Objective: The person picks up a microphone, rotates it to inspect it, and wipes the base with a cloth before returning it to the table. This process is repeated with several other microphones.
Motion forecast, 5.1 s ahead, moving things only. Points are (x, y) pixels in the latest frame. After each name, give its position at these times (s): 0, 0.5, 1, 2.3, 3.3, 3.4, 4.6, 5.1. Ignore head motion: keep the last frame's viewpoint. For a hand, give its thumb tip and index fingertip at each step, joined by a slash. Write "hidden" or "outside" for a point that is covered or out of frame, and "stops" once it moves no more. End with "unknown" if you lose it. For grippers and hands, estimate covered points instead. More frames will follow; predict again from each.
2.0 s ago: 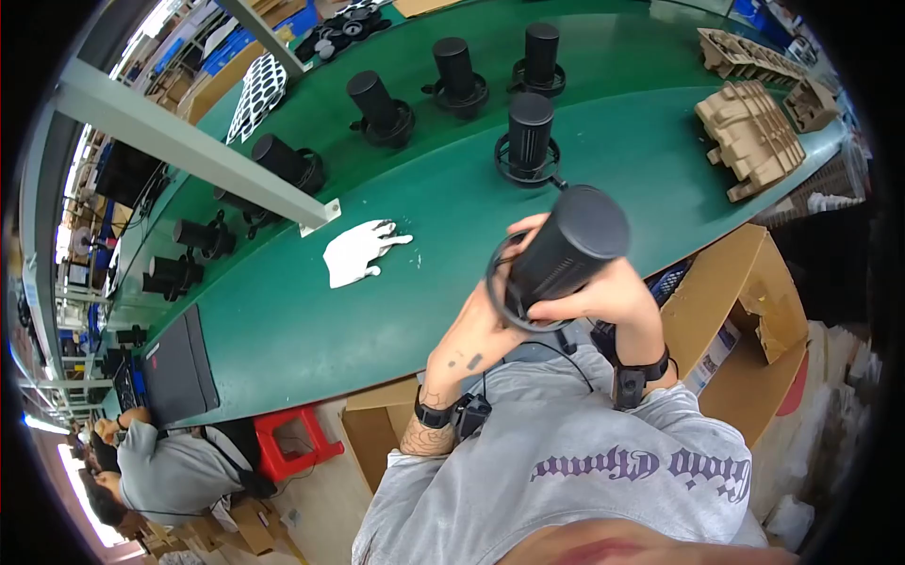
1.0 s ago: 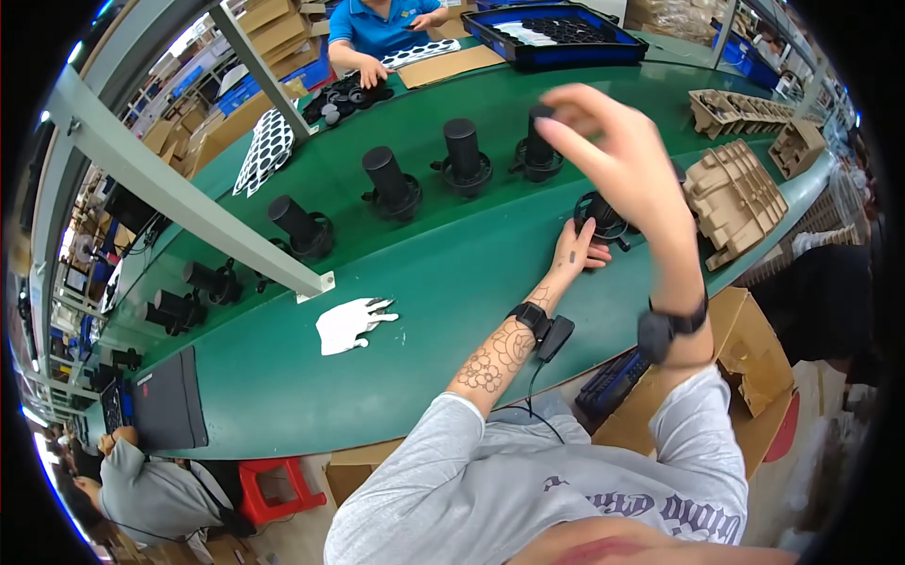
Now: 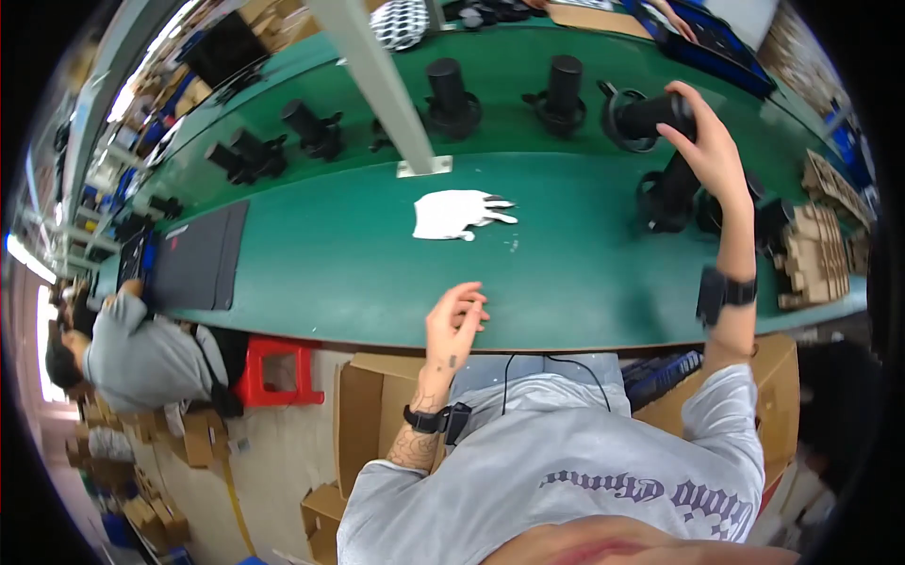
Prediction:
black microphone with ring mount: (672, 192) (608, 407) (598, 446) hidden (625, 392) (622, 395) (611, 356) (611, 365)
black microphone with ring mount: (648, 117) (611, 326) (623, 344) (641, 364) (631, 340) (620, 341) (296, 240) (296, 240)
left hand: (476, 304)/(478, 285) (596, 369)/(572, 298) (590, 407)/(609, 375) (574, 424)/(594, 434) (577, 430)/(564, 373) (583, 421)/(566, 358) (605, 423)/(602, 342) (591, 423)/(620, 445)
right hand: (669, 127)/(671, 85) (663, 323)/(646, 264) (676, 323)/(633, 262) (690, 325)/(641, 270) (695, 312)/(662, 251) (692, 310)/(659, 251) (717, 291)/(703, 273) (696, 288)/(674, 270)

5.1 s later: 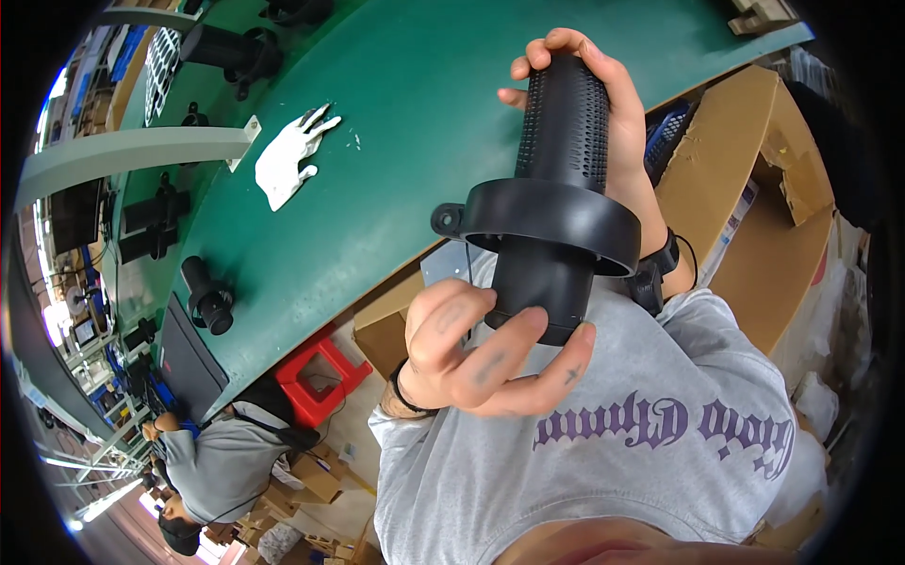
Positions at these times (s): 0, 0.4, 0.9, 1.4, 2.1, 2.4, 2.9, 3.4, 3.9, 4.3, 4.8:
black microphone with ring mount: (554, 202) (546, 220) (571, 223) (601, 227) (603, 8) outside (566, 39) (656, 13) outside (655, 16) outside
left hand: (543, 316)/(595, 339) (556, 337)/(572, 341) (605, 342)/(605, 352) (625, 350)/(627, 332) (371, 244)/(381, 233) (364, 243)/(370, 234) (362, 236)/(368, 229) (363, 236)/(367, 229) (363, 239)/(367, 232) (356, 239)/(361, 232) (356, 234)/(360, 230)
right hand: (597, 46)/(544, 40) (561, 70)/(511, 71) (578, 83)/(559, 86) (572, 94)/(571, 102) outside outside outside/(546, 18) outside outside outside unknown

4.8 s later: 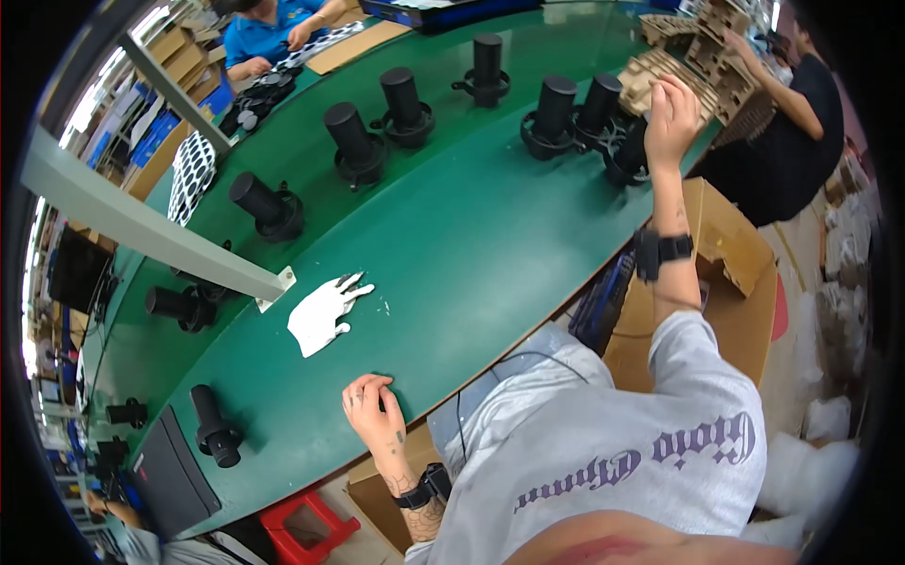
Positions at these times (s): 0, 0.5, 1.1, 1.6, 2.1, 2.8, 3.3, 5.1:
black microphone with ring mount: (486, 72) (490, 87) (452, 140) (550, 350) (597, 367) (612, 354) (618, 365) (562, 373)
black microphone with ring mount: (404, 107) (404, 107) (394, 107) (471, 304) (500, 352) (519, 341) (535, 357) (489, 351)
left hand: (382, 387)/(386, 383) (389, 387)/(392, 383) (388, 387)/(390, 383) (459, 368)/(403, 330) (534, 397)/(458, 373) (519, 414)/(558, 411) (525, 432)/(550, 426) (506, 406)/(443, 399)
right hand: (655, 85)/(653, 82) (467, 56)/(468, 40) (422, 100)/(398, 73) (536, 267)/(517, 213) (548, 266)/(492, 255) (555, 256)/(488, 247) (550, 269)/(488, 268) (513, 264)/(491, 288)

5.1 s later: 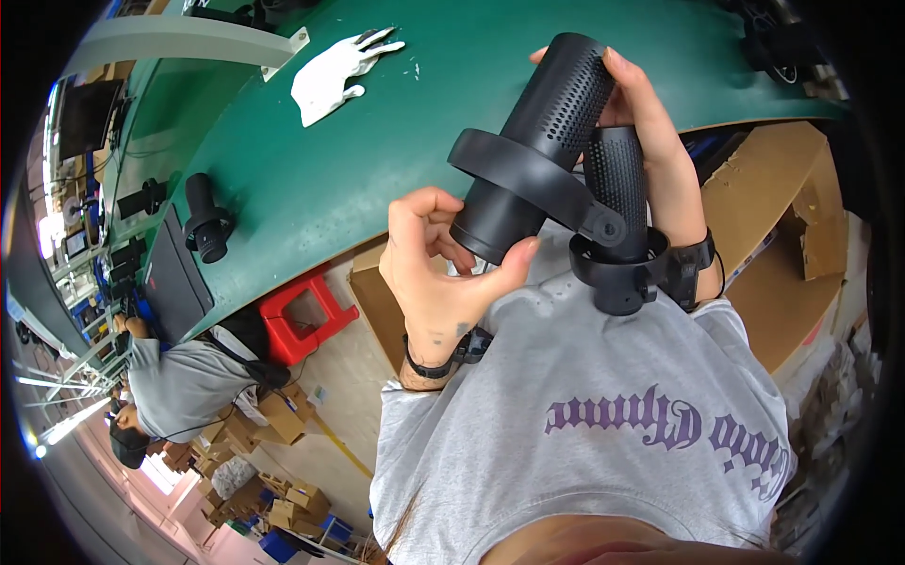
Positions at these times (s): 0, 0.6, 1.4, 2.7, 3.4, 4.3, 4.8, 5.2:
black microphone with ring mount: (618, 226) (560, 155) (573, 165) (587, 173) (671, 31) outside stops
black microphone with ring mount: (532, 153) (592, 13) (595, 8) (631, 18) outside stops
left hand: (531, 238)/(447, 199) (570, 239)/(470, 146) (546, 271)/(571, 239) (569, 291)/(581, 301) (439, 222)/(459, 207) (418, 172)/(429, 157) (427, 173)/(433, 158) (424, 168)/(427, 152)
right hand: (603, 50)/(560, 73) (655, 29)/(585, 28) (663, 36)/(593, 24) (695, 48)/(616, 19) outside unknown

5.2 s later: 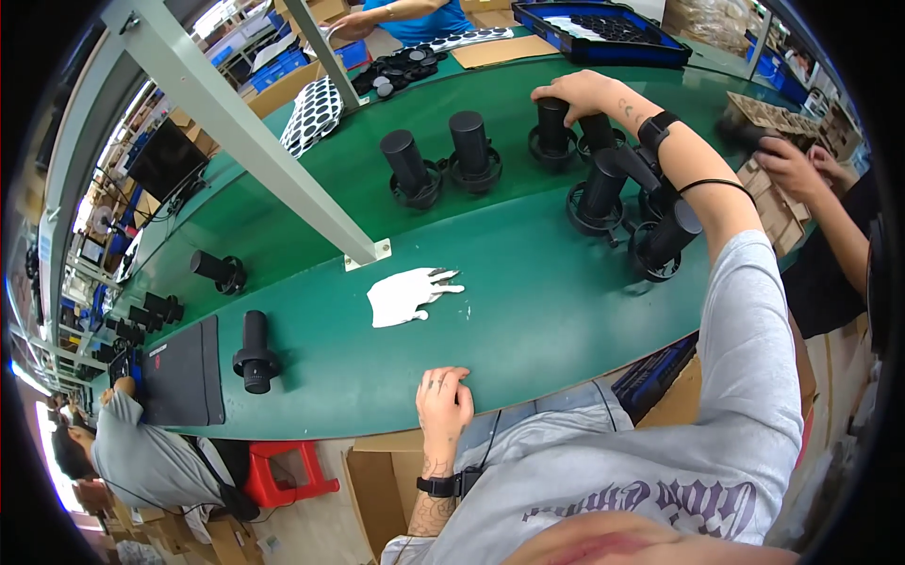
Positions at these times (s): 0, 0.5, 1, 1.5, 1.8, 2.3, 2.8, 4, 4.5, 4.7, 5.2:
black microphone with ring mount: (600, 137) (604, 310) (599, 445) (603, 464) (604, 473) (610, 477) (620, 475) (595, 398) (597, 403) (594, 413) (663, 402)
black microphone with ring mount: (553, 133) (510, 308) (557, 401) (568, 413) (575, 412) (576, 410) (577, 426) (650, 272) (651, 272) (644, 279) (760, 282)
left hand: (458, 384)/(464, 373) (455, 397)/(425, 351) (543, 444)/(513, 394) (554, 463)/(533, 426) (549, 469)/(563, 448) (551, 474)/(578, 477) (533, 488)/(564, 485) (572, 462)/(563, 418) (579, 455)/(602, 459) (584, 472)/(588, 481) (557, 473)/(572, 482)
right hand: (573, 122)/(532, 94) (632, 266)/(614, 160) (627, 362)/(588, 323) (630, 357)/(580, 326) (632, 354)/(580, 325) (634, 354)/(576, 329) (635, 367)/(571, 343) (666, 296)/(619, 281) (668, 299)/(618, 291) (665, 305)/(611, 301) (779, 339)/(753, 294)

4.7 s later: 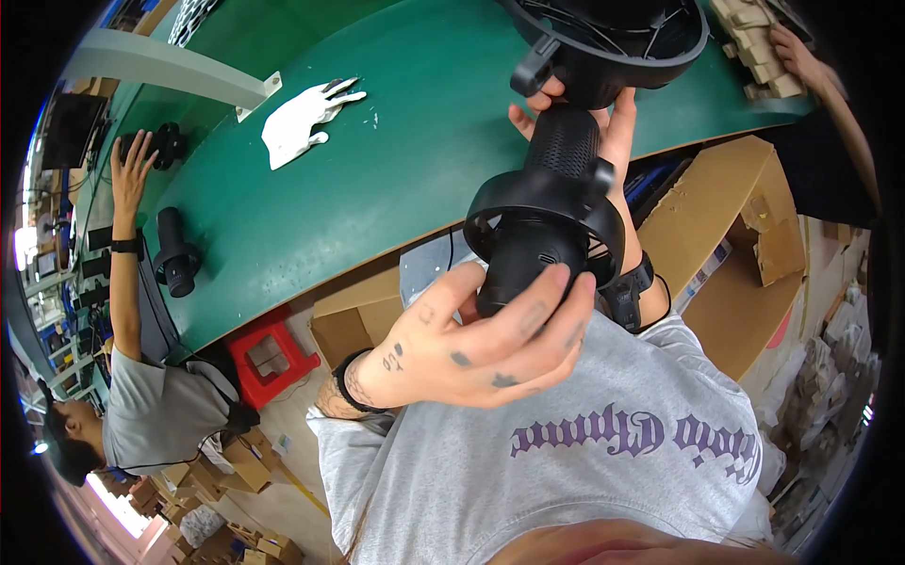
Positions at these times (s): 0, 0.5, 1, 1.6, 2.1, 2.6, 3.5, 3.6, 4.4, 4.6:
black microphone with ring mount: (651, 34) (651, 34) (651, 34) (651, 34) (651, 34) outside outside stops
black microphone with ring mount: outside outside outside outside outside (455, 4) outside stops
black microphone with ring mount: (546, 215) (664, 203) (760, 89) (749, 75) (769, 60) (769, 60) (769, 60) (769, 60) hidden hidden
black microphone with ring mount: (605, 42) (776, 88) (716, 22) (707, 19) hidden hidden hidden hidden hidden hidden
black microphone with ring mount: hidden hidden outside outside outside outside outside outside outside (491, 15)
left hand: (543, 309)/(550, 323) (500, 310)/(523, 326) (400, 238)/(427, 224) (418, 201)/(434, 177) (377, 49)/(339, 9) (451, 21)/outside (496, 26)/outside (480, 44)/(462, 9) (448, 33)/(450, 25) (322, 23)/(320, 15)
right hand: (641, 86)/(561, 73) (804, 174)/(765, 103) (730, 6)/outside (732, 18)/(751, 17) (667, 57)/(665, 19) outside unknown

